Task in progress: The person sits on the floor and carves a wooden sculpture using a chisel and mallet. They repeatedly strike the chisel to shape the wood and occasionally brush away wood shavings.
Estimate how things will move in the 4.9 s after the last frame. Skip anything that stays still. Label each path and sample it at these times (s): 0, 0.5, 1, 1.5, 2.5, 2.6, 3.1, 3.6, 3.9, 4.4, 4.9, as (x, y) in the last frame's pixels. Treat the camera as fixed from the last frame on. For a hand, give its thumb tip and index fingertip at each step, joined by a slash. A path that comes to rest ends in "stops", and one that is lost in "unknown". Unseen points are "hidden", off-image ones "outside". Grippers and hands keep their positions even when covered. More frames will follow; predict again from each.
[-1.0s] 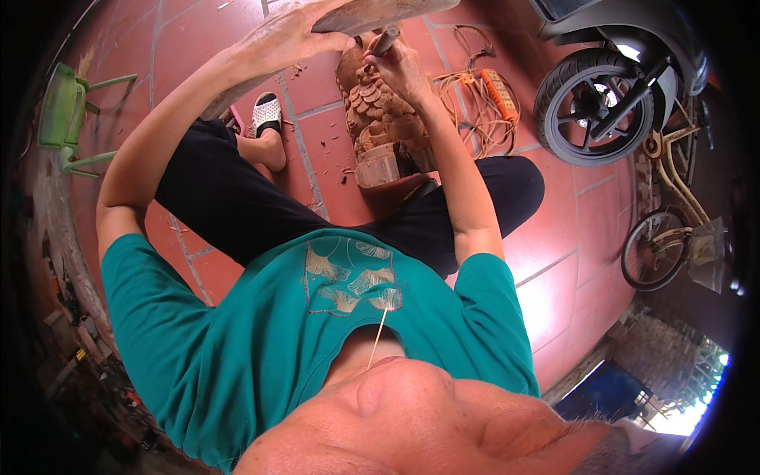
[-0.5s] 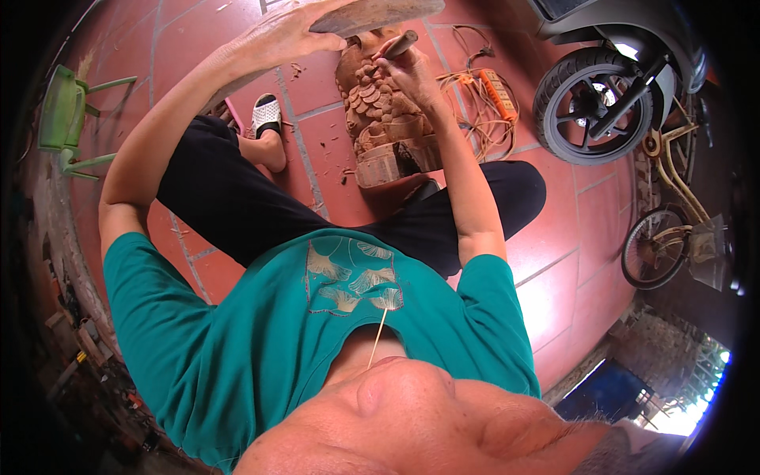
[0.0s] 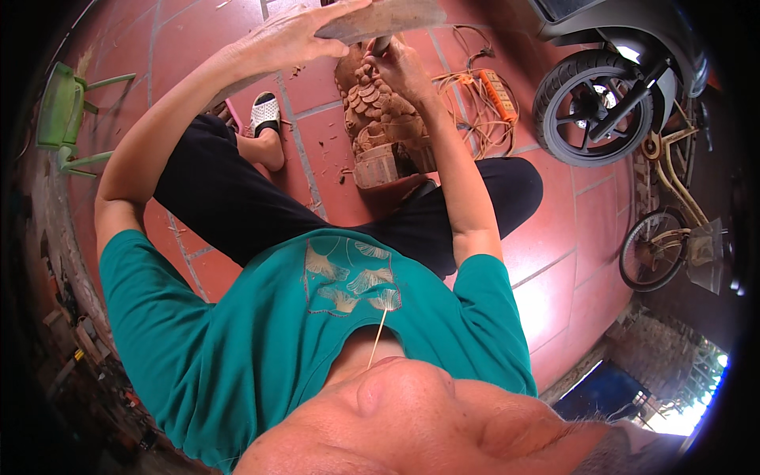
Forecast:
long wooden mallet bar: (323, 32) (320, 27) (317, 22) (313, 20) (318, 24) (313, 21) (312, 19) (313, 20) (307, 29) (305, 103) (317, 89)
carving chisel: (379, 47) (397, 43) (396, 39) (374, 41) (379, 38) (391, 36) (385, 37) (381, 37) (411, 30) (409, 28) (409, 38)
left hand: (338, 46)/outside (333, 44)/outside (339, 38)/outside (344, 36)/outside (336, 37)/outside (338, 35)/outside (356, 29)/outside (355, 30)/outside (350, 28)/outside (326, 60)/(328, 53) (335, 77)/(331, 74)
right hand: (366, 55)/(372, 46) (381, 52)/(384, 45) (378, 48)/(383, 35) (364, 57)/(369, 45) (369, 54)/(374, 41) (380, 50)/(386, 38) (374, 53)/(379, 41) (370, 52)/(377, 40) (396, 31)/(405, 28) (401, 12)/(403, 6) (393, 40)/(400, 36)

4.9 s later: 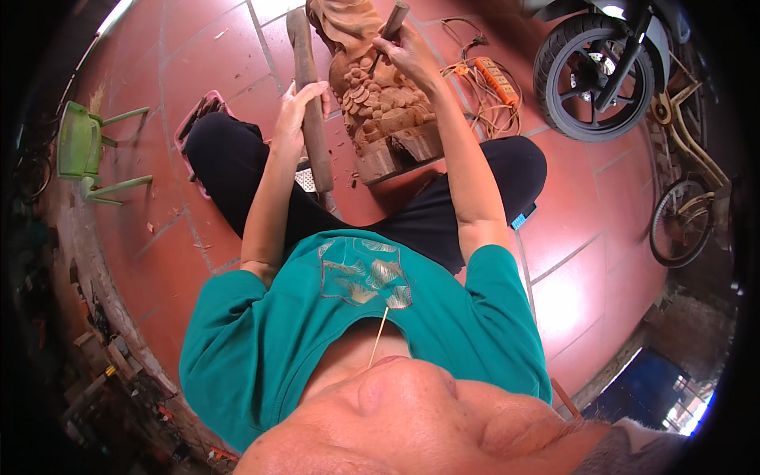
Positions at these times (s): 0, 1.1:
long wooden mallet bar: (309, 97) (302, 51)
carving chisel: (387, 37) (372, 45)
left hand: (322, 84)/(320, 82) (346, 33)/outside
right hand: (372, 41)/(379, 37) (362, 56)/(369, 49)

